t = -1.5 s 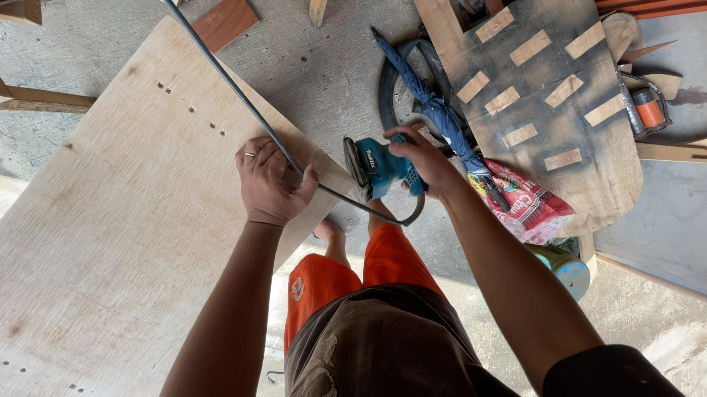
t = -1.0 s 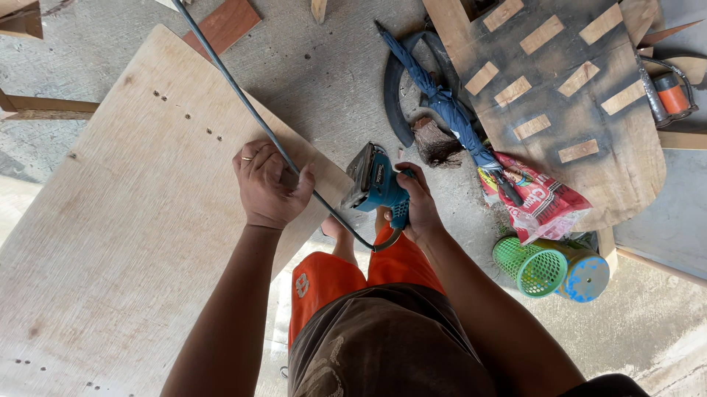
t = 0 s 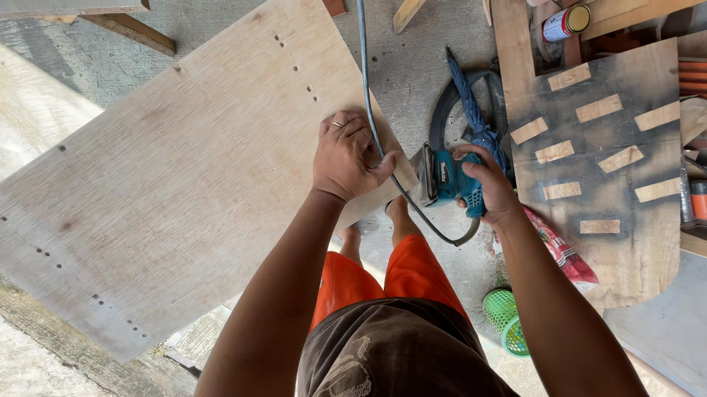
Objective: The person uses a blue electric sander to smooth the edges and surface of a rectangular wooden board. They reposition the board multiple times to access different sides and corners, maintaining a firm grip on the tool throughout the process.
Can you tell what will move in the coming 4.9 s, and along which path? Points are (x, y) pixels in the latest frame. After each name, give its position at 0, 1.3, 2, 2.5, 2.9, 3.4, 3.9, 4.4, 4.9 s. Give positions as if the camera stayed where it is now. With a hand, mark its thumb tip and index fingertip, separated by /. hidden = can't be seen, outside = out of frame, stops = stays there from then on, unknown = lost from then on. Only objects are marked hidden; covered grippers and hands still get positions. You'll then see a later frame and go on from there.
blue corded electric sander: (447, 179) (444, 168) (425, 205) (446, 183) (447, 177) (439, 146) (425, 122) (401, 61) (430, 127)
rectangular plywood board: (193, 176) (216, 176) (266, 171) (256, 167) (229, 164) (195, 186) (187, 198) (193, 202) (199, 212)
left hand: (397, 156)/(370, 154) (418, 147)/(409, 168) (396, 159)/(388, 179) (399, 164)/(388, 182) (403, 184)/(391, 198) (382, 197)/(377, 212) (388, 192)/(388, 200) (391, 188)/(393, 197) (392, 191)/(390, 187)
right hand: (463, 162)/(459, 148) (453, 145)/(444, 124) (454, 206)/(455, 197) (471, 181)/(472, 166) (471, 165)/(469, 143) (452, 127)/(444, 102) (437, 95)/(424, 75) (410, 32)/(400, 13) (435, 103)/(427, 90)

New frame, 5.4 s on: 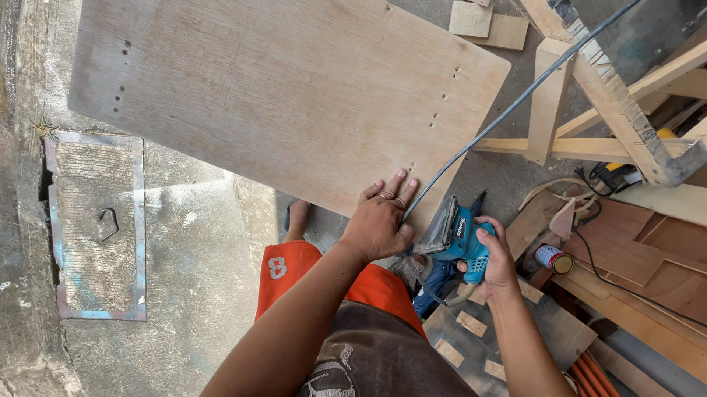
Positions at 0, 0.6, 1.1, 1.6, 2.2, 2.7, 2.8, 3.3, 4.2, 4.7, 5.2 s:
blue corded electric sander: (457, 235) (454, 238) (448, 239) (478, 190) (493, 171) (534, 93) (534, 91) (529, 109) (532, 96) (530, 104) (532, 103)
rectangular plywood board: (282, 99) (279, 100) (274, 101) (273, 102) (271, 78) (282, 62) (283, 64) (275, 93) (275, 87) (293, 89) (274, 126)
left hand: (406, 228)/(407, 216) (405, 230)/(404, 220) (404, 229)/(403, 221) (405, 230)/(406, 216) (438, 149)/(431, 149) (445, 144)/(433, 143) (445, 147)/(431, 148) (431, 180)/(417, 183) (450, 173)/(441, 185) (446, 183)/(437, 193) (436, 226)/(431, 217)
right hand: (479, 229)/(479, 218) (476, 232)/(475, 221) (470, 233)/(470, 224) (501, 182)/(501, 173) (518, 160)/(518, 151) (566, 81)/(563, 72) (565, 78)/(564, 69) (561, 101)/(561, 86) (564, 83)/(562, 63) (559, 101)/(563, 86) (554, 86)/(543, 62)

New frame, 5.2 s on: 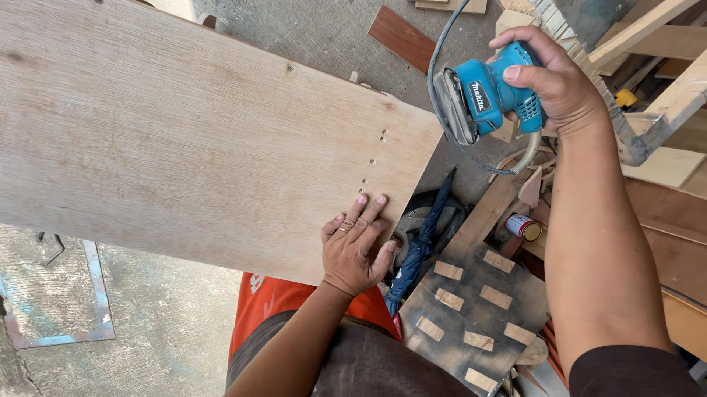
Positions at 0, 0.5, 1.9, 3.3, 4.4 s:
blue corded electric sander: (486, 95) (557, 191) (418, 235) (385, 266) (419, 230)
rectangular plywood board: (188, 143) (169, 123) (294, 112) (206, 77) (213, 81)
left hand: (392, 240)/(387, 228) (394, 220)/(388, 209) (402, 186)/(403, 186) (372, 218)/(401, 186) (367, 216)/(395, 182)
right hand: (509, 75)/(496, 46) (578, 208)/(617, 194) (442, 223)/(439, 206) (409, 269)/(409, 254) (438, 224)/(436, 207)

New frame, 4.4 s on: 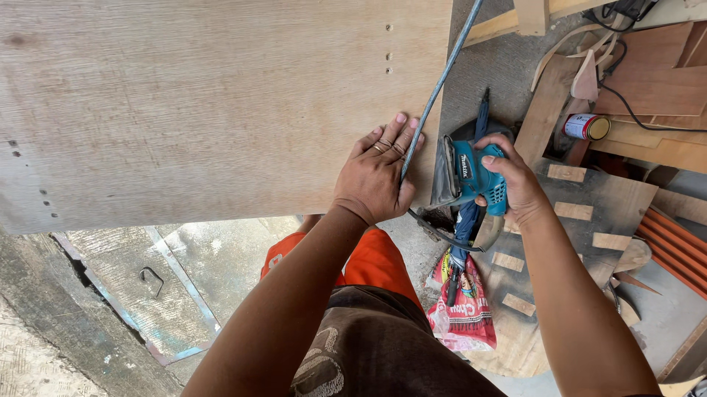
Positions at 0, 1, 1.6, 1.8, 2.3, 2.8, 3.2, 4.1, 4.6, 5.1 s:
blue corded electric sander: (467, 174) (473, 146) (474, 125) (472, 132) (479, 107) (480, 78) (489, 61) (489, 47) outside outside
rectangular plywood board: (215, 99) (215, 93) (203, 93) (205, 95) (205, 97) (203, 96) (202, 95) (206, 107) (201, 105) (195, 97)
right hand: (486, 161)/(479, 144) (492, 132)/(487, 115) (493, 108)/(490, 93) (490, 117)/(487, 102) (502, 91)/(500, 73) (500, 61)/(498, 45) (510, 41)/(508, 27) (504, 25)/(500, 15) outside outside

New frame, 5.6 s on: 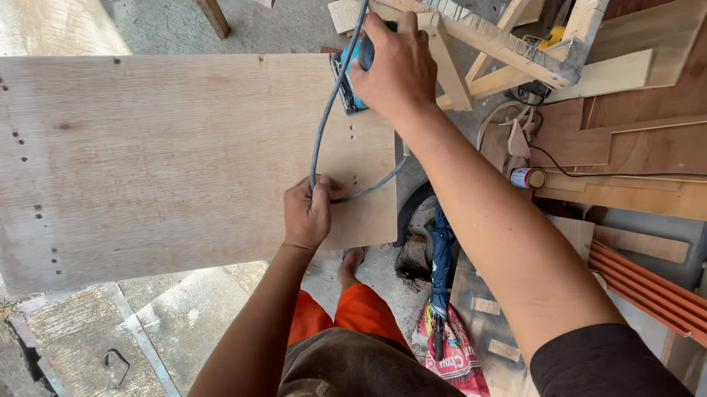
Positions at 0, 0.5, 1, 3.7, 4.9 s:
blue corded electric sander: (359, 68) (389, 100) (390, 236) (225, 232) (512, 364)
rectangular plywood board: (199, 163) (199, 163) (199, 163) (225, 170) (222, 154)
left hand: (322, 176)/(341, 190) (308, 193)/(309, 216) (339, 243)/(334, 246) (106, 266)/(88, 270) (288, 241)/(341, 224)
right hand: (359, 61)/(364, 31) (390, 94)/(405, 67) (396, 240)/(409, 213) (247, 248)/(217, 191) outside/(530, 386)

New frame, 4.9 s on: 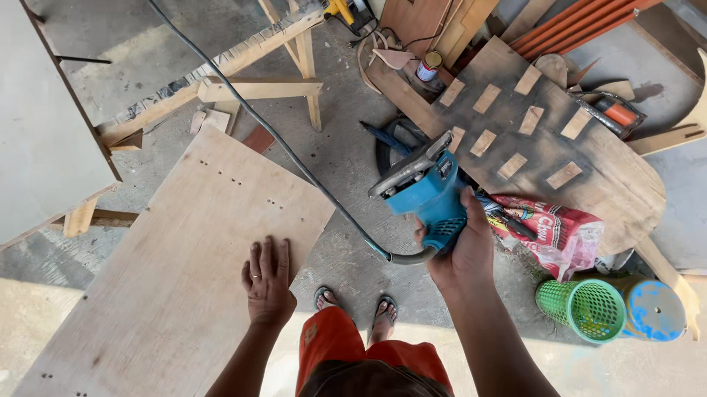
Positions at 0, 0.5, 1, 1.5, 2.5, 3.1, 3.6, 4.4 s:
blue corded electric sander: (425, 193) (484, 222) (468, 211) (394, 200) (352, 153) (349, 138) (350, 136) (343, 103)
rectangular plywood board: (177, 287) (222, 275) (269, 247) (284, 228) (262, 226) (258, 221) stops
left hand: (279, 289)/(286, 243) (305, 233)/(290, 194) (332, 199)/(313, 160) (278, 175)/(300, 169) (301, 178)/(288, 150) (302, 175)/(288, 152) (305, 175)/(288, 150) (307, 171)/(291, 152)
right hand: (466, 189)/(455, 190) (522, 222)/(518, 223) (498, 203)/(497, 199) (411, 183)/(415, 186) (359, 134)/(358, 132) (355, 122)/(352, 123) (355, 117)/(353, 118) (349, 87)/(344, 85)

